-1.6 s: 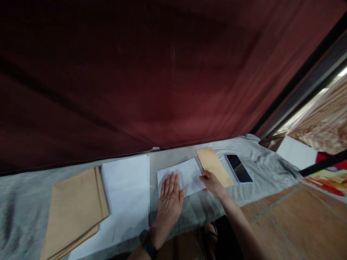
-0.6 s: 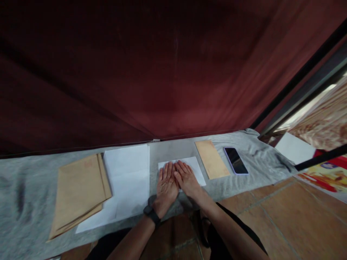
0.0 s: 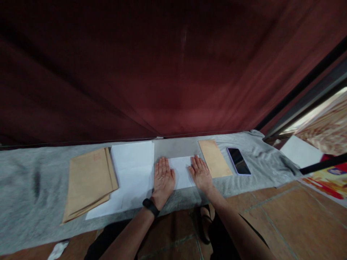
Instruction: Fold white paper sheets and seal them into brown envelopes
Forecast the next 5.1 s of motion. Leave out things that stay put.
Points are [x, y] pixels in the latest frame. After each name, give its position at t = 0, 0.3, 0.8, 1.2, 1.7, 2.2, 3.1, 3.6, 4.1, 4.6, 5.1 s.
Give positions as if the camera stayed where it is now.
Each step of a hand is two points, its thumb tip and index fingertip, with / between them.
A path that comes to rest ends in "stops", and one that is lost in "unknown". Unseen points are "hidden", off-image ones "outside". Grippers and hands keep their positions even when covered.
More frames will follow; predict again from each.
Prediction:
folded white paper sheet: [181, 173] [184, 171] [183, 172] [182, 172] [184, 171] [183, 173] [190, 145] [182, 168] [183, 162] [185, 163] [183, 173]
left hand: [172, 171]/[169, 159] [183, 174]/[182, 162] [177, 173]/[176, 160] [170, 173]/[168, 160] [182, 180]/[182, 167] [178, 180]/[176, 167] [168, 163]/[166, 152] [174, 166]/[176, 161] [168, 172]/[176, 169] [163, 160]/[163, 151] [166, 170]/[163, 155]
right hand: [190, 168]/[193, 158] [191, 168]/[193, 158] [184, 170]/[185, 160] [190, 170]/[193, 159] [183, 174]/[184, 162] [193, 170]/[198, 160] [209, 160]/[210, 161] [189, 184]/[186, 185] [190, 181]/[187, 170] [208, 172]/[196, 157] [193, 188]/[183, 176]

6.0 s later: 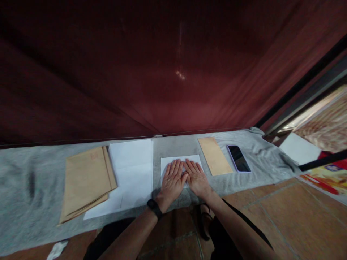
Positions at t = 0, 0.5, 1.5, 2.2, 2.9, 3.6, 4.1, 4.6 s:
left hand: [185, 176]/[184, 164] [173, 173]/[169, 161] [172, 173]/[168, 160] [181, 179]/[183, 167] [172, 175]/[170, 162] [181, 179]/[184, 166] [173, 174]/[171, 161] [169, 171]/[165, 159]
right hand: [187, 175]/[183, 164] [192, 170]/[195, 160] [188, 166]/[193, 156] [188, 166]/[193, 156] [187, 170]/[192, 159] [185, 170]/[186, 159] [186, 171]/[189, 159] [197, 168]/[200, 159]

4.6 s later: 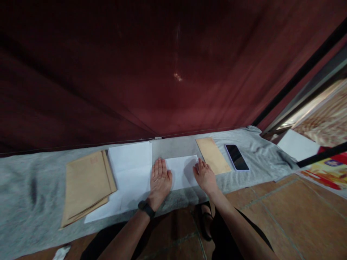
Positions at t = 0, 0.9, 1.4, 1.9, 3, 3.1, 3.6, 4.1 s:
folded white paper sheet: [182, 173] [185, 156] [195, 163] [174, 171] [177, 181] [177, 181] [176, 181] [177, 177]
left hand: [167, 173]/[163, 161] [157, 158]/[152, 148] [156, 157]/[159, 153] [155, 154]/[167, 157] [173, 168]/[171, 158] [172, 168]/[171, 158] [168, 164]/[167, 162] [174, 164]/[176, 158]
right hand: [195, 168]/[198, 160] [202, 165]/[198, 163] [208, 164]/[207, 161] [190, 183]/[183, 182] [184, 199]/[177, 200] [185, 199]/[177, 200] [183, 198]/[177, 196] [186, 197]/[176, 191]

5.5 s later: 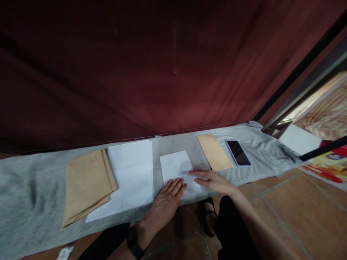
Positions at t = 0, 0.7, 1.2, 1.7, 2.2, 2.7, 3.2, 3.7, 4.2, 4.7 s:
folded white paper sheet: [179, 174] [179, 174] [178, 172] [178, 169] [176, 166] stops
left hand: [178, 197]/[187, 188] [175, 198]/[182, 190] [173, 191]/[177, 190] [165, 182]/[166, 185] [164, 173]/[164, 173] [163, 171]/[163, 170] [162, 166]/[161, 169] [161, 169]/[162, 171] [161, 168]/[160, 167] [162, 168]/[160, 166]
right hand: [194, 183]/[187, 174] [189, 167]/[182, 162] [199, 190]/[191, 185] [193, 172]/[195, 178] [191, 167]/[192, 170] [190, 164]/[192, 168] [188, 161]/[191, 165] [188, 159]/[191, 162] [188, 158]/[191, 161] [188, 157]/[191, 157]

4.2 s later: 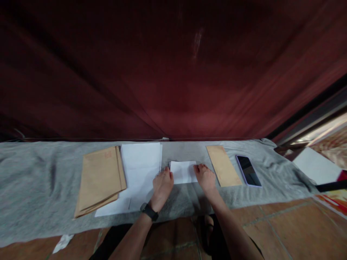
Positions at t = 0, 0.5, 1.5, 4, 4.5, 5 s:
left hand: [169, 173]/[168, 172] [170, 173]/[168, 171] [190, 177]/[188, 167] [187, 179]/[182, 167] [185, 180]/[186, 168] [180, 178]/[177, 165]
right hand: [196, 167]/[199, 170] [196, 167]/[199, 167] [182, 181]/[181, 168] [237, 225]/[235, 240] unknown

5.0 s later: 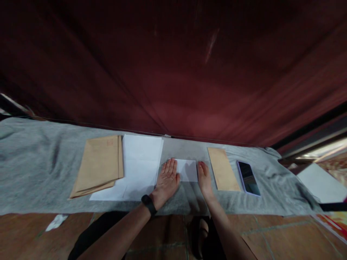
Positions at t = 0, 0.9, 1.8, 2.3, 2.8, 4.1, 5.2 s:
folded white paper sheet: [183, 170] [182, 169] [184, 169] [183, 166] [182, 158] [186, 175] [185, 173]
left hand: [177, 175]/[177, 162] [188, 182]/[190, 169] [179, 174]/[175, 162] [189, 179]/[185, 163] [177, 159]/[183, 160] [173, 173]/[176, 165] [191, 181]/[189, 169]

